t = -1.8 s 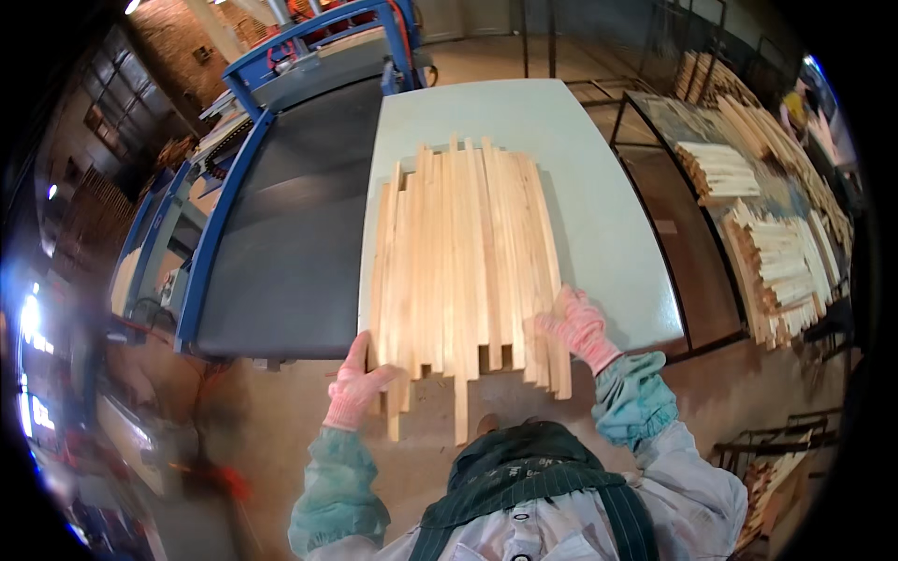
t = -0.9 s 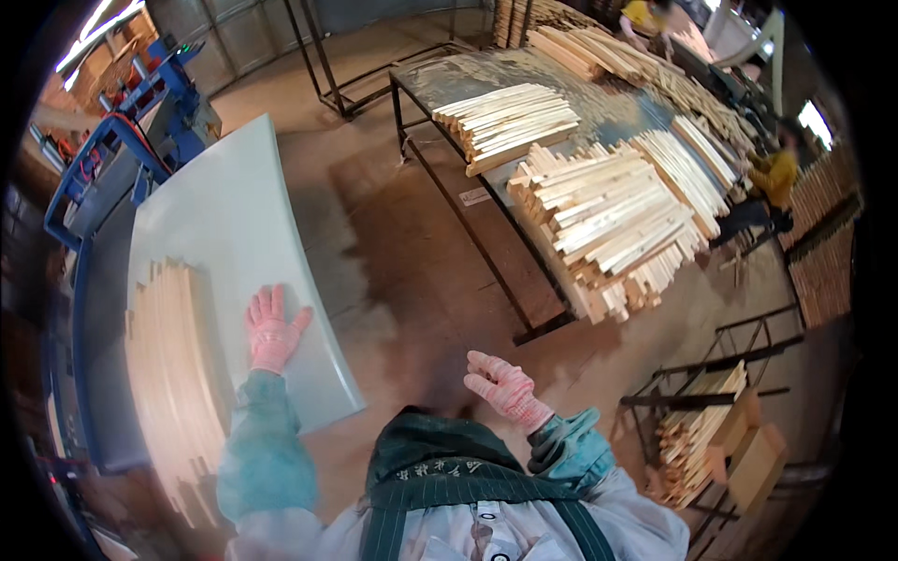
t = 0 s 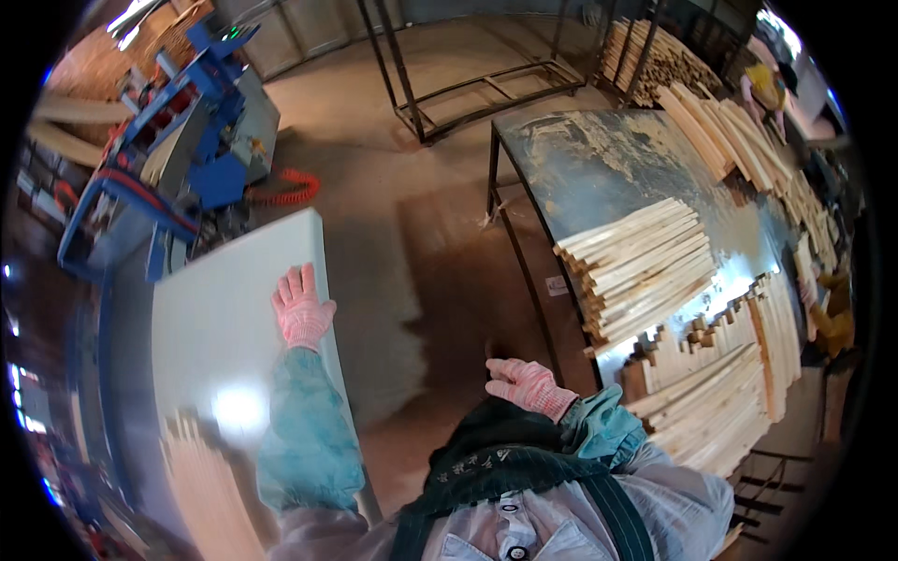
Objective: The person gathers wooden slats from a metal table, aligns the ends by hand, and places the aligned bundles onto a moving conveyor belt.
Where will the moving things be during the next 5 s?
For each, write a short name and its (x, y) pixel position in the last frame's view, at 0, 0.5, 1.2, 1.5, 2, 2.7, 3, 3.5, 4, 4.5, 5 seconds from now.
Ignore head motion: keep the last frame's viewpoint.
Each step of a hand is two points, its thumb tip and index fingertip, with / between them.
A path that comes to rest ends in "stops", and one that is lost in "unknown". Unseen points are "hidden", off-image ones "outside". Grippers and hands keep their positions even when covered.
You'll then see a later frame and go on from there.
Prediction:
long wooden slat: hidden hidden hidden hidden (755, 145) (755, 145) (755, 145) (757, 145) (692, 135) (686, 130) (696, 119)
left hand: (329, 305)/(306, 267) (306, 255)/(302, 255) (411, 92)/(409, 95) (444, 87)/(443, 92) (508, 63)/(505, 68) (664, 76)/(669, 81) (715, 101)/(723, 108) (744, 130)/(749, 140) (738, 136)/(748, 146) (744, 141)/(755, 152) (740, 128)/(751, 139)
right hand: (490, 388)/(491, 363) (420, 203)/(415, 189) (463, 98)/(473, 107) (501, 85)/(507, 94) (550, 70)/(558, 84) (693, 103)/(702, 118) (734, 133)/(744, 147) (742, 136)/(748, 150) (661, 115)/(669, 128) (677, 126)/(672, 139) (731, 137)/(733, 147)

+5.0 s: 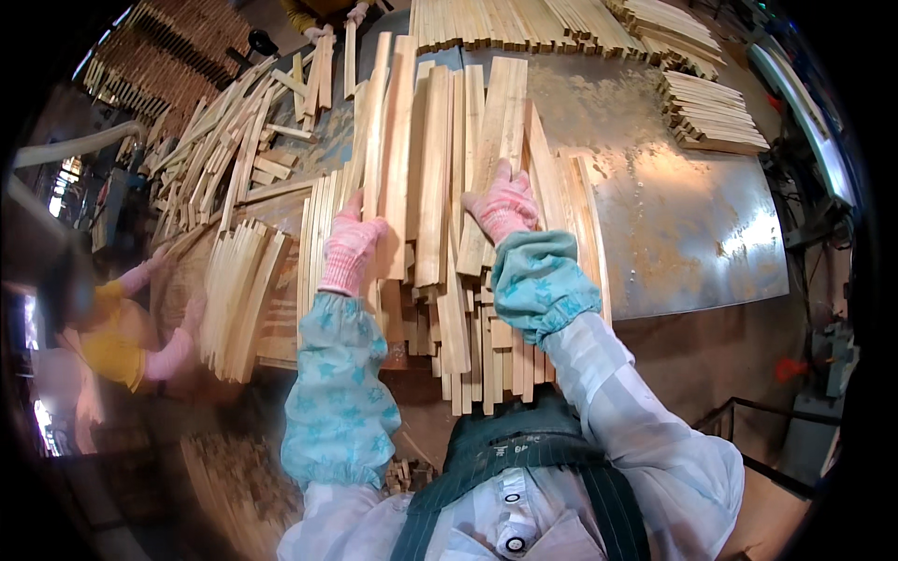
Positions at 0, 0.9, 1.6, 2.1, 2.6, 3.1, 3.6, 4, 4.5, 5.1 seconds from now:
bunch of wooden slats: (495, 161) (480, 162) (516, 185) (639, 271) (623, 263) (623, 263) (623, 263) (623, 263) hidden hidden
bunch of wooden slats: hidden hidden hidden (497, 174) (497, 174) (497, 174) (483, 169) (470, 163) (550, 192) (618, 264)
left hand: (376, 225)/(353, 195) (438, 233)/(389, 179) (529, 292)/(477, 218) (651, 345)/(629, 337) (505, 237)/(467, 206) (427, 218)/(387, 182) (442, 245)/(401, 231) (416, 244)/(392, 232) (558, 311)/(516, 276) (592, 339)/(575, 300)
right hand: (471, 198)/(512, 163) (470, 198)/(499, 155) (528, 264)/(544, 213) (646, 306)/(647, 285) (628, 285)/(640, 283) (506, 221)/(527, 188) (491, 217)/(518, 198) (473, 223)/(499, 191) (551, 277)/(573, 231) (596, 322)/(609, 288)

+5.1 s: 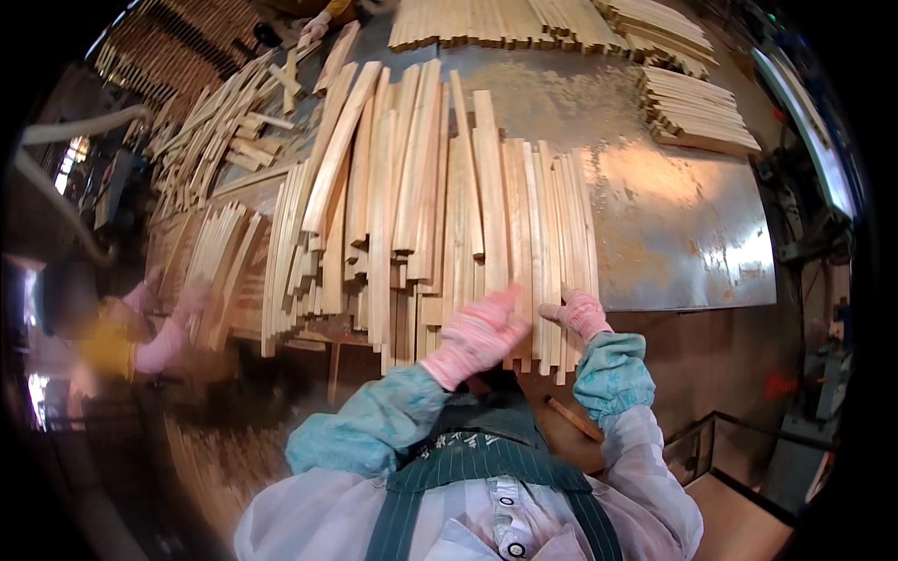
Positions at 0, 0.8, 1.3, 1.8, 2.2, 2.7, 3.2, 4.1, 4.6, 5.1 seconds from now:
bunch of wooden slats: (418, 161) (400, 169) (460, 189) (560, 255) (571, 249) (571, 249) (571, 249) hidden hidden hidden
pair of wooden slats: (477, 175) (477, 175) (477, 175) (477, 175) (479, 172) (474, 182) (603, 249) (598, 252) (592, 254) hidden
few wooden slats: hidden hidden hidden hidden hidden hidden hidden (368, 149) (357, 148) (521, 196)
left hand: (525, 325)/(512, 284) (395, 309)/(369, 271) (394, 302)/(374, 268) (395, 300)/(375, 262) (486, 237)/(449, 222) (473, 299)/(452, 272) (356, 233)/(336, 220) (385, 203)/(353, 185) (368, 198)/(352, 203) (459, 304)/(448, 254)
right hand: (548, 314)/(567, 281) (395, 213)/(424, 220) (493, 217)/(487, 222) (561, 308)/(596, 293) (484, 232)/(516, 215) (455, 221)/(495, 211) (602, 291)/(632, 267) (613, 265)/(617, 267) (618, 275)/(625, 274) (511, 238)/(539, 199)

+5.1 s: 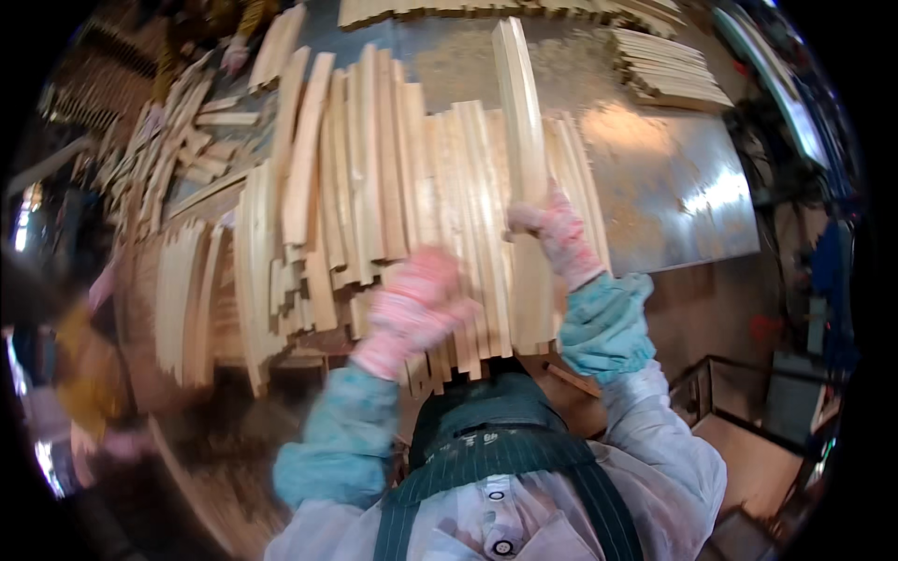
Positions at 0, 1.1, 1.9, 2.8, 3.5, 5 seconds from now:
few wooden slats: (525, 175) (594, 221) (570, 219) hidden hidden hidden
bunch of wooden slats: (305, 147) (305, 155) (278, 187) (497, 202) (548, 220) (546, 222)
left hand: (469, 300)/(450, 247) (308, 223)/(281, 209) (303, 240)/(273, 216) (510, 342)/(466, 277) (406, 274)/(391, 256) (377, 278)/(368, 237)
right hand: (513, 221)/(533, 175) (612, 241)/(617, 246) (372, 204)/(397, 167) (496, 303)/(516, 248) (511, 254)/(538, 212) (480, 223)/(487, 199)

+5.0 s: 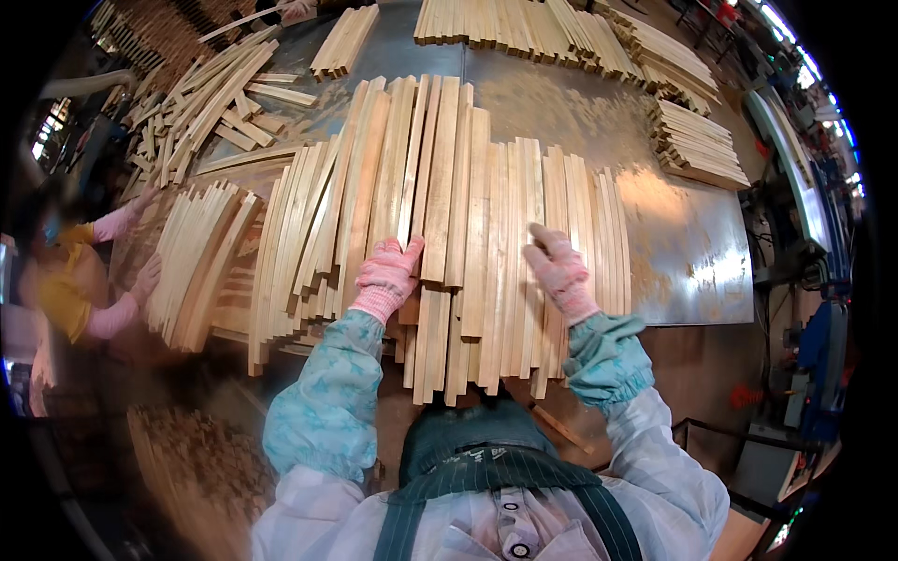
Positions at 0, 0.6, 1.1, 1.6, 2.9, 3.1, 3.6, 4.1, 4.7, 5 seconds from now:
thin wooden slat: (417, 165) (496, 173) (608, 266) (616, 266) (616, 266) (616, 266) hidden hidden hidden hidden
thin wooden slat: hidden (339, 179) (315, 174) (338, 172) (373, 182) (373, 182) hidden hidden hidden hidden
few wooden slats: hidden hidden hidden hidden (396, 178) (396, 178) (382, 174) (393, 164) (521, 214) (532, 237)
left hand: (410, 282)/(411, 241) (368, 289)/(339, 270) (315, 253)/(295, 239) (345, 252)/(311, 224) (382, 251)/(355, 235) (398, 244)/(369, 221) (389, 234)/(359, 219) (410, 235)/(374, 225) (517, 318)/(479, 281) (539, 333)/(499, 288)
right hand: (526, 249)/(533, 229) (487, 240)/(494, 208) (593, 309)/(601, 305) (593, 298)/(602, 304) (591, 291)/(625, 273) (588, 286)/(620, 266) (418, 233)/(446, 208) (414, 235)/(448, 217) (541, 323)/(585, 288) (552, 324)/(577, 297)

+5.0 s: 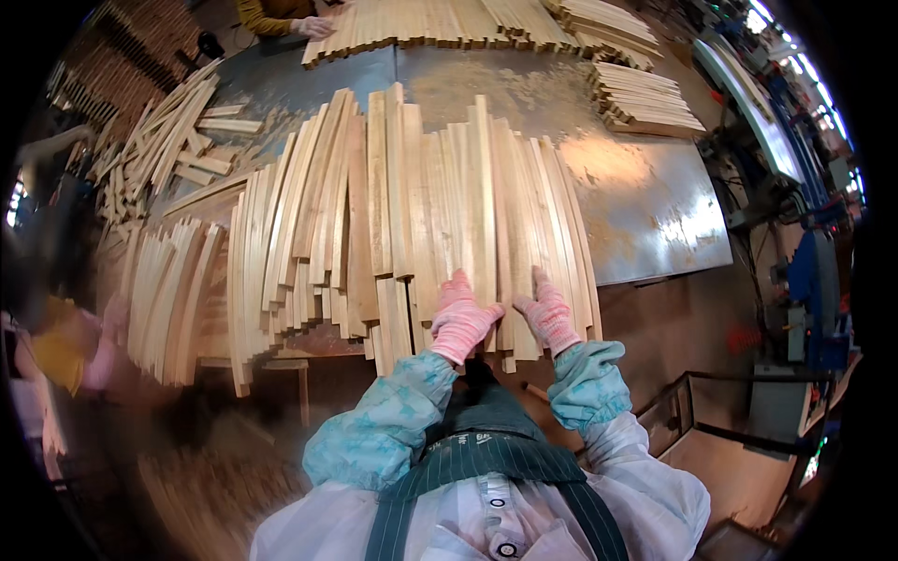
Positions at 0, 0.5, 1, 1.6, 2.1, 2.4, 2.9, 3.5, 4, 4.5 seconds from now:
few wooden slats: (480, 217) (508, 212) (508, 212) (508, 212) hidden hidden hidden hidden hidden hidden
flat wooden slat: hidden (407, 177) (407, 177) (402, 173) (444, 199) (502, 208) (527, 223) stops
flat wooden slat: hidden (383, 184) (383, 184) (385, 178) (389, 180) (409, 171) (448, 216) (460, 235) stops
flat wooden slat: hidden hidden hidden hidden hidden hidden (417, 208) (417, 211) (432, 213) (427, 240)
left hand: (500, 307)/(454, 272) (476, 302)/(456, 277) (372, 254)/(360, 250) (399, 249)/(362, 219) (396, 261)/(363, 228) (406, 258)/(370, 222) (468, 289)/(432, 255) (427, 250)/(404, 239) (447, 248)/(415, 242) (439, 282)/(410, 265)
right hand: (513, 297)/(535, 267) (476, 250)/(520, 213) (410, 255)/(430, 212) (393, 263)/(402, 222) (467, 239)/(461, 212) (546, 291)/(543, 247) (538, 322)/(544, 285) (528, 283)/(546, 259) stops

